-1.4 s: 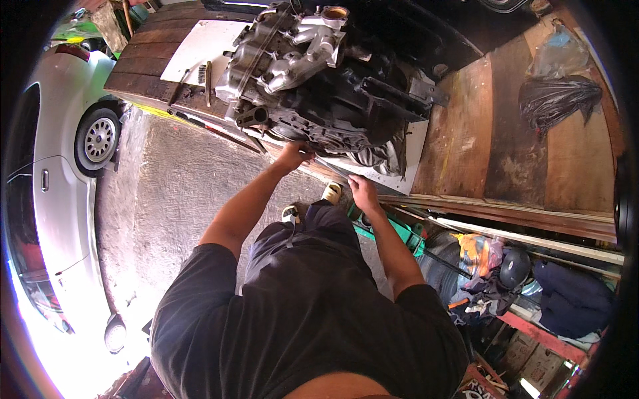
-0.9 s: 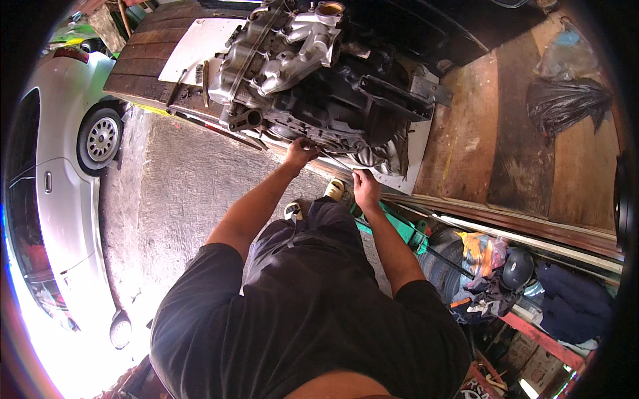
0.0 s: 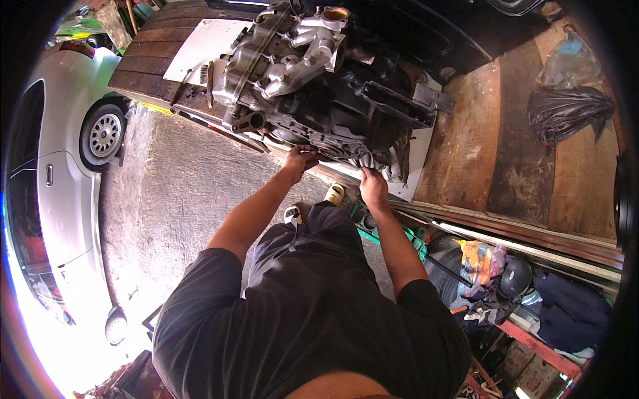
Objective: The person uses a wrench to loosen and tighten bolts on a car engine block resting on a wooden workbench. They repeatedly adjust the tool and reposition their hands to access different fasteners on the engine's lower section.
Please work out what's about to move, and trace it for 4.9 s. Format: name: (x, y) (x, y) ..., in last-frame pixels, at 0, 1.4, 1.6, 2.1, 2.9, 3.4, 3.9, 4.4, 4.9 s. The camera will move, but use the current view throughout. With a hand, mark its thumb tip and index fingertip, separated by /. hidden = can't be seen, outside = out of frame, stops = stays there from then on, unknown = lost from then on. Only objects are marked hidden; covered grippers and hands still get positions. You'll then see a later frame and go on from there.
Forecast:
long metal wrench: (339, 162) (331, 161) (304, 153) (298, 155) (335, 165) (338, 164) (335, 166) (331, 159) (285, 150)
left hand: (313, 153)/(308, 149) (285, 139)/(292, 139) (271, 144)/(277, 143) (280, 160)/(280, 143) (318, 158)/(314, 151) (318, 156)/(313, 150) (318, 153)/(311, 149) (315, 151)/(312, 147) (266, 151)/(268, 151)
right hand: (362, 172)/(364, 169) (354, 170)/(356, 166) (327, 156)/(329, 151) (319, 155)/(325, 153) (355, 179)/(356, 172) (359, 178)/(357, 170) (350, 181)/(350, 176) (342, 164)/(343, 158) (305, 146)/(307, 139)

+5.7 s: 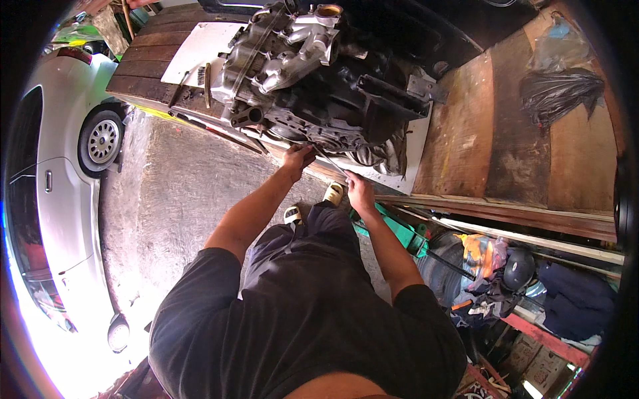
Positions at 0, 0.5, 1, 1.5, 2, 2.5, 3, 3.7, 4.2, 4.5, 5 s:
long metal wrench: (332, 163) (336, 163) (337, 163) (338, 158) (335, 161) (333, 153) (357, 165) (348, 164) (344, 160) (333, 151) (333, 144)
left hand: (310, 147)/(307, 146) (315, 149)/(310, 148) (315, 148)/(309, 148) (315, 149)/(308, 148) (315, 146)/(307, 144) (306, 146)/(309, 142) (319, 145)/(316, 148) (316, 147)/(313, 150) (321, 147)/(320, 154) (323, 146)/(321, 151) (324, 149)/(316, 151)
right hand: (351, 182)/(347, 173) (357, 177)/(353, 169) (357, 177)/(354, 169) (359, 169)/(359, 164) (353, 170)/(357, 171) (349, 156)/(355, 154) (382, 179)/(382, 179) (360, 176)/(356, 177) (351, 172)/(348, 179) (336, 171)/(334, 173) (340, 166)/(338, 168)

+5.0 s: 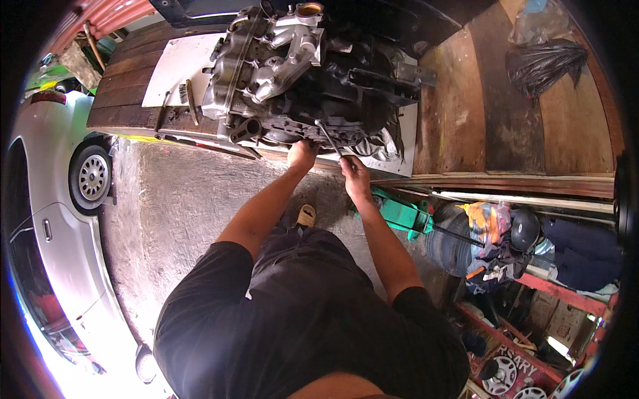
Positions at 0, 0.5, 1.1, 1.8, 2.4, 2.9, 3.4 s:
long metal wrench: (330, 141) (336, 136) (337, 139) (347, 144) (349, 147) stops
right hand: (341, 161)/(339, 163) (348, 156)/(346, 157) (347, 158)/(344, 163) (352, 163)/(354, 161) (355, 165)/(356, 163) (357, 168)/(358, 166) (357, 170)/(358, 168)

